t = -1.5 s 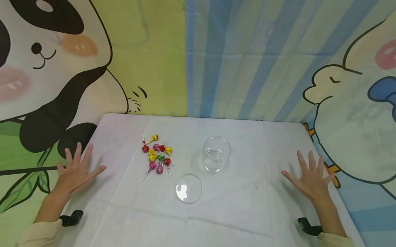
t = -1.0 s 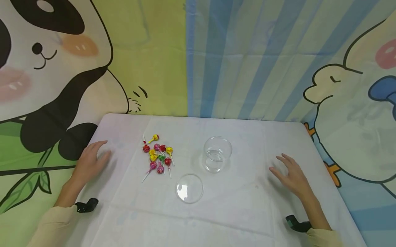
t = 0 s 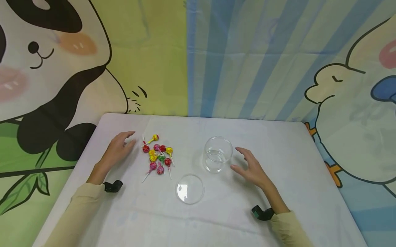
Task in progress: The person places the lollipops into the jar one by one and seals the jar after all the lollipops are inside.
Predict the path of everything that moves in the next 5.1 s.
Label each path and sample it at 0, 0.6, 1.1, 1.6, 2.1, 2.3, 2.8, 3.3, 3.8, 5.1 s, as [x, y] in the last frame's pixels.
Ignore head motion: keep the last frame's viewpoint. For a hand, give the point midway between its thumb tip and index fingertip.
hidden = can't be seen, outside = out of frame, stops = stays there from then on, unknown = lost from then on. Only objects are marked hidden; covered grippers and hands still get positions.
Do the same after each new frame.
red lollipop: [146, 149] [146, 149] [146, 149] [145, 153] [142, 157] [142, 157] [165, 142] [203, 142] [213, 155] [212, 158]
left hand: [132, 137] [140, 131] [139, 134] [137, 140] [122, 156] [121, 158] [144, 137] [193, 132] [212, 148] [206, 156]
right hand: [232, 158] [222, 155] stops

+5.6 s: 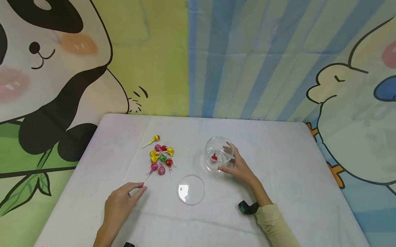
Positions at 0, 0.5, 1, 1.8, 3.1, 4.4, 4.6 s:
pink lollipop: [154, 167] [154, 167] [156, 167] [163, 165] [212, 151] [219, 159] [221, 160]
left hand: [143, 188] [142, 183] [140, 180] [143, 170] [205, 148] [215, 151] [214, 151]

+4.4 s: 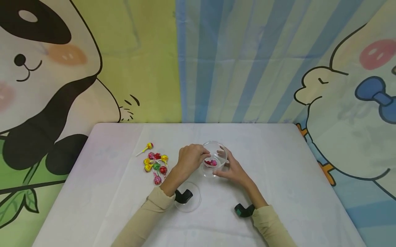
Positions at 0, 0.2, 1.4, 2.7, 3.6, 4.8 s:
yellow lollipop: [147, 162] [147, 162] [147, 162] hidden [136, 171] [205, 157]
left hand: [208, 155] [208, 155] [149, 190] [154, 160] [120, 173] [199, 150]

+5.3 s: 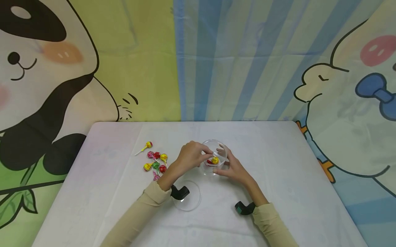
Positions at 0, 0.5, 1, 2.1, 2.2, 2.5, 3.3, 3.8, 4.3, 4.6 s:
yellow and red lollipop: [149, 145] [149, 145] [149, 145] [149, 145] [149, 145] [149, 145] [150, 147] [146, 148] [159, 144] [168, 147]
left hand: [211, 155] [208, 156] [209, 156] [184, 150] [167, 152] [135, 153] [132, 150] [138, 142] [150, 138] [159, 141]

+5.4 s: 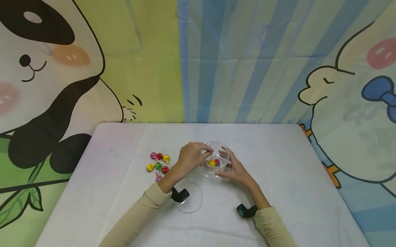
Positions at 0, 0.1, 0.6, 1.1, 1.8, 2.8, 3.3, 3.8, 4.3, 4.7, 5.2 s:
pink lollipop: [153, 156] [153, 156] [153, 156] [153, 156] [153, 156] [153, 154] [148, 157] [149, 151] [175, 149] [208, 155] [210, 156]
left hand: [211, 153] [212, 153] [211, 155] [190, 163] [148, 194] [160, 164] [144, 158] [135, 157] [158, 156] [196, 153] [203, 155]

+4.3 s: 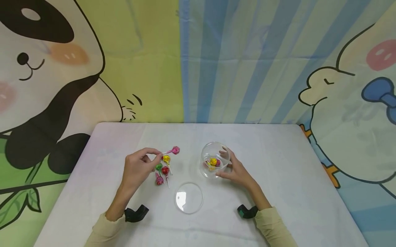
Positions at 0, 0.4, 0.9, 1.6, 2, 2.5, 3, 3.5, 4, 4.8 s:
pink lollipop: [176, 150] [210, 155] [211, 157] [221, 159] stops
left hand: [159, 156] [198, 154] [205, 156] [212, 157] [212, 157] [157, 191] [145, 198] [154, 165] [162, 155] [145, 163]

